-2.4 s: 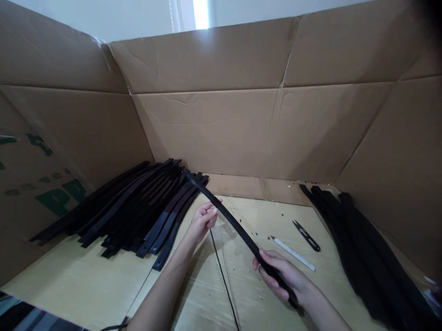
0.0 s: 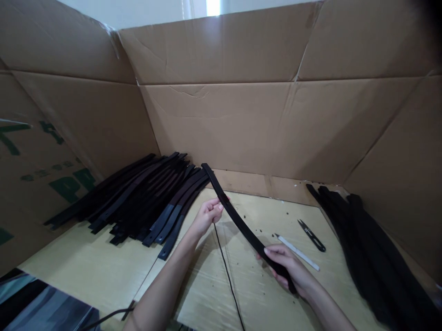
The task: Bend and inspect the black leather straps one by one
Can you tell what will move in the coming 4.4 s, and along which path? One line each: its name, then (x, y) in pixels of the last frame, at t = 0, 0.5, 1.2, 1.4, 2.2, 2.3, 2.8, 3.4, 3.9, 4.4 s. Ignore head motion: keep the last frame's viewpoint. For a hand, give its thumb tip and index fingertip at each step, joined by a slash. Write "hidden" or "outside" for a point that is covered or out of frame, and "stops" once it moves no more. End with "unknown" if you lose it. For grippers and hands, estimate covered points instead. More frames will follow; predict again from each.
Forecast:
curved black strap: (243, 229) (242, 219) (242, 220) (243, 220) (248, 227) (248, 228) (242, 217) (241, 219) (242, 225) (240, 230)
left hand: (225, 205)/(230, 202) (224, 201)/(218, 208) (221, 207)/(217, 210) (222, 207)/(217, 210) (227, 204)/(231, 199) (226, 203)/(230, 201) (227, 203)/(227, 200) (224, 204)/(224, 204) stops
right hand: (263, 247)/(258, 258) (259, 245)/(262, 257) (259, 245)/(264, 261) (260, 244)/(261, 258) (264, 246)/(258, 262) (263, 245)/(255, 261) (261, 243)/(257, 236) (265, 242)/(259, 244) (263, 243)/(268, 265) (255, 253)/(249, 256)

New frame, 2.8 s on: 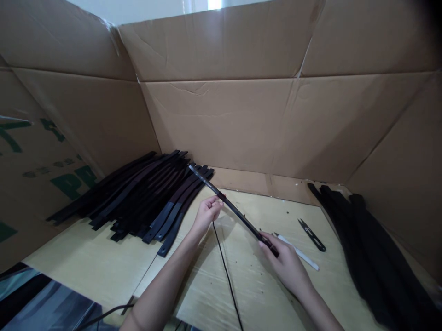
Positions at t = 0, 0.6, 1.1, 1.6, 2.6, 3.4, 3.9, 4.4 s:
curved black strap: (241, 216) (240, 218) (241, 224) (239, 229) (240, 220) (239, 217) (245, 222) (237, 219)
thin dark cord: (227, 274) (226, 275) (227, 274) (229, 276) (232, 278) (231, 280) stops
right hand: (261, 242)/(257, 235) (264, 241)/(259, 243) (262, 242)/(267, 264) (254, 252)/(248, 255) (258, 246)/(251, 238) (259, 243)/(259, 257) (264, 243)/(252, 255) (258, 253)/(253, 239)

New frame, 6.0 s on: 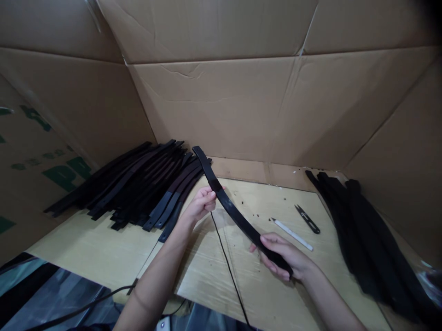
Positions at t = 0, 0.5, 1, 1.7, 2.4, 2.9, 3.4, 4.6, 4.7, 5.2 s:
curved black strap: (236, 216) (237, 204) (236, 206) (237, 202) (239, 207) (236, 204) (238, 203) (237, 208) (237, 210) (235, 214)
left hand: (216, 194)/(222, 192) (221, 190)/(220, 192) (221, 193)/(223, 190) (221, 191)/(214, 192) (220, 192)/(223, 189) (224, 191)/(219, 198) (222, 197)/(219, 200) (223, 192)/(219, 195) (222, 192)/(219, 194) (219, 193)/(225, 192)
right hand: (259, 237)/(250, 252) (256, 228)/(254, 233) (255, 230)/(252, 231) (253, 229)/(250, 237) (255, 232)/(247, 250) (254, 235)/(250, 227) (261, 226)/(257, 218) (257, 226)/(255, 243) (257, 227)/(254, 245) (256, 232)/(250, 254)

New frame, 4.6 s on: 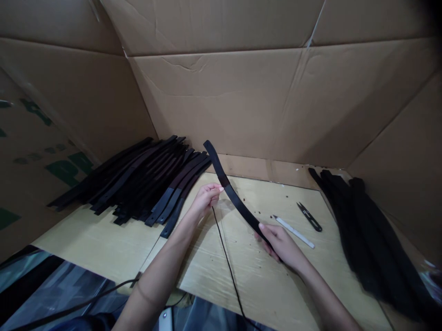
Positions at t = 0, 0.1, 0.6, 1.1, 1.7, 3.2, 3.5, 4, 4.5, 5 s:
curved black strap: (239, 205) (240, 207) (238, 210) (241, 204) (240, 204) (237, 193) (237, 195) (235, 197) (235, 205) (237, 203)
right hand: (259, 223)/(257, 240) (260, 224)/(256, 241) (258, 229)/(252, 251) (258, 224)/(256, 219) (260, 226)/(255, 218) (260, 226)/(258, 215) (258, 227)/(257, 216) (256, 228)/(254, 219) (258, 226)/(260, 239) (263, 222)/(259, 227)

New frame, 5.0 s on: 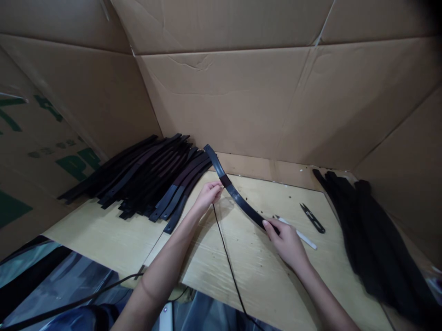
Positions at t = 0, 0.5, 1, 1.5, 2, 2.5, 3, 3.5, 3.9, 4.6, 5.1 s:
curved black strap: (240, 201) (240, 204) (242, 204) (242, 208) (235, 194) (231, 190) (229, 197) (233, 198) (231, 198) (235, 210) (241, 209)
thin dark cord: (229, 260) (229, 261) (230, 260) (232, 261) (231, 257) (230, 255) (228, 254) (231, 255) (233, 257) (234, 259) (240, 261)
left hand: (223, 189)/(225, 190) (225, 189)/(227, 191) (228, 187)/(232, 186) (225, 187)/(228, 188) (230, 184)/(222, 193) (231, 184)/(230, 182) (230, 186)/(221, 194) (230, 185)/(232, 188) (232, 188)/(232, 190) (236, 196)/(232, 196) (232, 195)/(233, 197)
right hand: (265, 221)/(261, 227) (261, 223)/(265, 238) (263, 225)/(263, 240) (259, 230)/(250, 245) (259, 229)/(258, 214) (261, 224)/(257, 211) (260, 226)/(254, 220) (256, 228)/(259, 228) (257, 225)/(259, 241) (256, 229)/(249, 242) (261, 241)/(254, 228)

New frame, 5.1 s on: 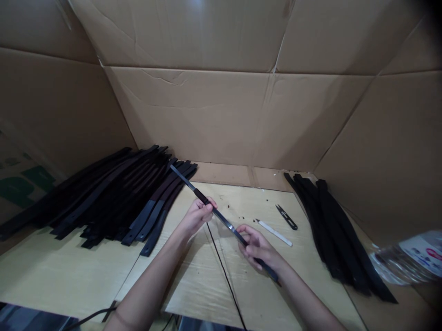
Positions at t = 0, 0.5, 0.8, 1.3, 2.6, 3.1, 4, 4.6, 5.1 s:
curved black strap: (222, 219) (216, 212) (214, 217) (204, 210) (200, 210) (206, 219) (206, 211) (201, 207) (208, 211)
left hand: (213, 205)/(215, 207) (212, 197)/(218, 199) (212, 202)/(211, 210) (210, 200)/(199, 210) (207, 202)/(205, 213) (210, 208)/(208, 217) (217, 209)/(216, 209) (219, 216)/(215, 218) (221, 219)/(217, 217)
right hand: (243, 248)/(236, 236) (239, 234)/(236, 243) (240, 237)/(231, 247) (234, 240)/(232, 244) (230, 244)/(230, 244) (229, 249)/(225, 257) (233, 237)/(232, 257) (232, 238)/(226, 262) (234, 236)/(230, 257)

